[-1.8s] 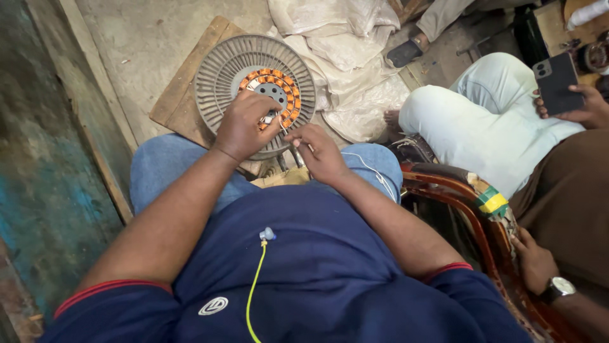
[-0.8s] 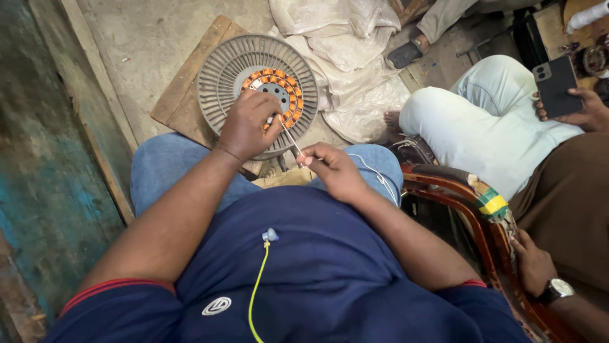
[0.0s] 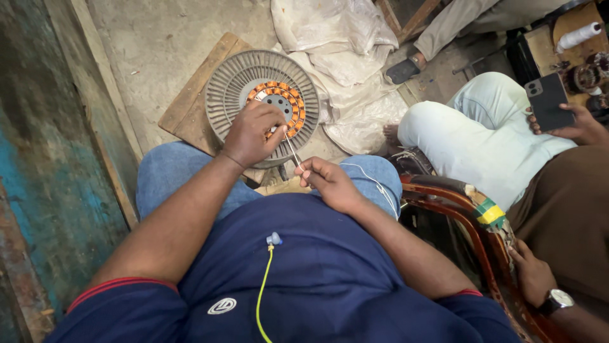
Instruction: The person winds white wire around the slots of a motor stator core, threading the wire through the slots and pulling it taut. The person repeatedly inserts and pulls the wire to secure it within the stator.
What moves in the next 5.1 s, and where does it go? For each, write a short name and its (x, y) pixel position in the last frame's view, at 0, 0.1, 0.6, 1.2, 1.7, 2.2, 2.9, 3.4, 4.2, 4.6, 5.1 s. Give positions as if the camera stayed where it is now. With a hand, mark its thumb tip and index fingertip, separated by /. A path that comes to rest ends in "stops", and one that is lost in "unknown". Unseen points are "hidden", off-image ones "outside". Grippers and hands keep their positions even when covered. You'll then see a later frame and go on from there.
white wire: (293, 152) (294, 150) (296, 153) (295, 151) (295, 150) (293, 151) (296, 147) (293, 145) (316, 149) (319, 116) (225, 79)
left hand: (284, 127)/(282, 122) (279, 124)/(281, 120) (288, 142)/(285, 127) (284, 138)/(280, 127) (285, 144)/(278, 128) (286, 146)/(282, 124) (286, 141)/(282, 119) (286, 142)/(279, 121) (313, 136)/(310, 122) (302, 29)/(303, 16) outside
right hand: (305, 173)/(298, 173) (306, 174)/(298, 174) (308, 175)/(301, 176) (308, 174)/(302, 175) (309, 174)/(302, 175) (303, 176)/(297, 177) (308, 169)/(302, 171) (306, 167)/(301, 169) (322, 173)/(313, 158) (327, 173)/(316, 160) (327, 172)/(317, 161)

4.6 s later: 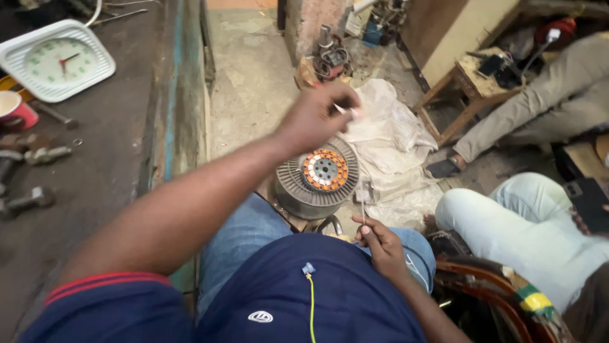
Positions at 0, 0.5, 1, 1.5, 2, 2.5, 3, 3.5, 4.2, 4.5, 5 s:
white wire: (362, 176) (297, 144) (275, 147) (305, 187) (343, 212) (299, 193) (335, 232) (291, 169) (341, 224) (339, 215) (332, 208)
left hand: (357, 116)/(358, 109) (246, 77)/(250, 76) (212, 77)/(210, 72) (272, 164)/(273, 157) (329, 207)/(332, 202) (271, 133)/(287, 112) (326, 233)/(328, 226) (245, 119)/(237, 112) (339, 234)/(351, 224) (326, 219)/(337, 210) (322, 215)/(332, 200)
right hand: (364, 229)/(355, 218) (364, 228)/(356, 219) (366, 231)/(361, 226) (372, 228)/(363, 213) (369, 241)/(358, 232) (391, 245)/(383, 240) (352, 263)/(341, 245) (361, 251)/(353, 238) (354, 241)/(349, 236) (359, 234)/(358, 224) (360, 234)/(358, 222)

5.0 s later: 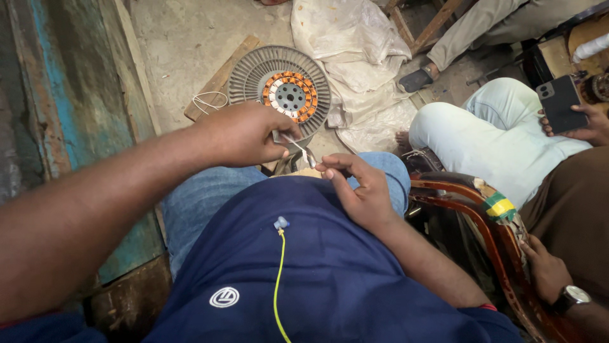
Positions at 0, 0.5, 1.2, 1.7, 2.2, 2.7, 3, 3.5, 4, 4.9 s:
white wire: (297, 146) (305, 154) (302, 158) (304, 163) (304, 162) (306, 160) (305, 162) (313, 163) (307, 162) (306, 160)
left hand: (285, 156)/(296, 136) (305, 174)/(288, 151) (295, 163)/(295, 159) (300, 165)/(292, 164) (300, 157)/(288, 161) (297, 161)/(285, 157) (301, 164)/(296, 157) (315, 168)/(300, 162) (315, 170)/(312, 156) (318, 165)/(300, 167)
right hand: (330, 172)/(328, 159) (329, 171)/(329, 159) (332, 170)/(333, 160) (334, 169)/(332, 159) (333, 171)/(330, 165) (337, 169)/(334, 164) (334, 168)/(332, 148) (322, 167)/(324, 160) stops

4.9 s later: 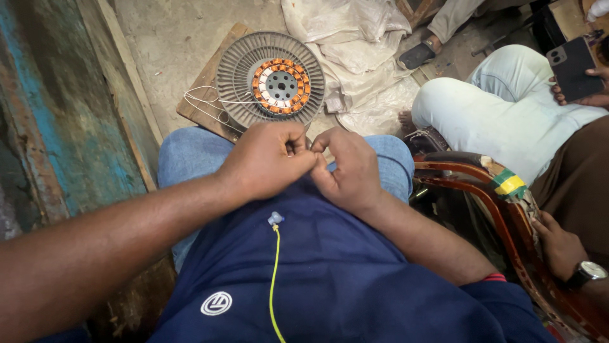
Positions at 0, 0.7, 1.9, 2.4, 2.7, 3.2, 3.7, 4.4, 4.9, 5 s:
white wire: (301, 152) (295, 160) (301, 159) (302, 161) (316, 155) (317, 150) (306, 147) (303, 145) (298, 148) (294, 153)
left hand: (313, 157)/(294, 160) (312, 163)/(298, 156) (313, 162)/(304, 154) (311, 165)/(303, 154) (309, 161)/(298, 157) (306, 158)/(296, 157) (298, 152)/(289, 152) (287, 144)/(274, 145) (281, 147)/(276, 143) (282, 153)/(280, 146)
right hand: (315, 157)/(320, 149) (315, 157)/(314, 150) (317, 156)/(313, 151) (321, 159)/(322, 154) (337, 143)/(331, 145) (339, 144)/(332, 143) (344, 157)/(340, 154) (351, 157)/(350, 154) (344, 164)/(342, 160) (338, 168)/(335, 160)

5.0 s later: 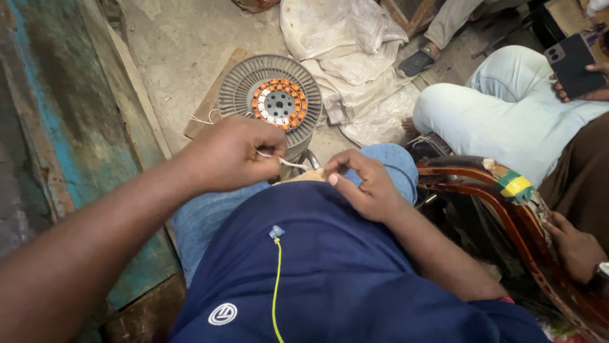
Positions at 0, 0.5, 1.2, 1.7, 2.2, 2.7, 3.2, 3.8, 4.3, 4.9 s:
white wire: (288, 163) (287, 170) (290, 176) (297, 173) (292, 162) (294, 157) (294, 157) (288, 136) (290, 119) (253, 135)
left hand: (275, 164)/(273, 156) (301, 178)/(287, 169) (300, 178)/(291, 173) (301, 176)/(287, 171) (288, 165)/(279, 156) (280, 153)/(271, 148) (278, 154)/(268, 153) (268, 132)/(264, 146) (257, 111)/(263, 126) (255, 89)/(268, 103)
right hand: (333, 174)/(329, 167) (304, 175)/(304, 172) (308, 175)/(311, 174) (313, 170)/(315, 172) (315, 170)/(310, 163) (323, 168)/(322, 164) (326, 169)/(326, 163) (353, 153)/(354, 146) (372, 142)/(374, 139) (320, 205)/(303, 194)

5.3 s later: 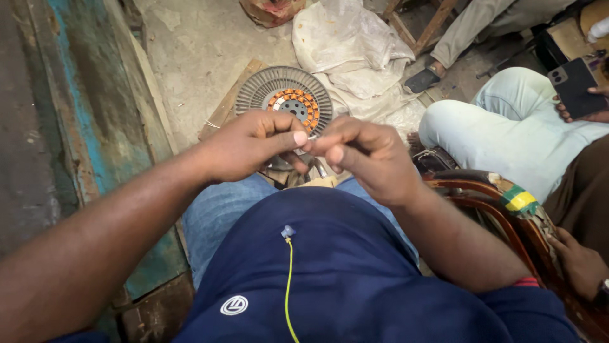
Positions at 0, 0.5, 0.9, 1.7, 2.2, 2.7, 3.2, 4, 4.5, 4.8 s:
white wire: (310, 141) (307, 170) (298, 162) (310, 147) (306, 150) (308, 164) (311, 163) (302, 165) (305, 163) (307, 167)
left hand: (306, 136)/(313, 151) (314, 148)/(315, 161) (308, 133)/(304, 143) (292, 145)/(289, 140) (289, 150)/(288, 147) (299, 159)/(304, 154) (303, 163)/(306, 161) (304, 154)/(305, 162) (305, 153)/(310, 159) (306, 161)/(304, 160)
right hand: (335, 155)/(323, 148) (334, 131)/(325, 123) (314, 153)/(316, 119) (320, 146)/(324, 127) (314, 151)/(320, 126) (313, 162)/(319, 137) (321, 162)/(326, 149) (310, 163)/(309, 150) (313, 159)/(315, 150) (315, 158)/(318, 150)

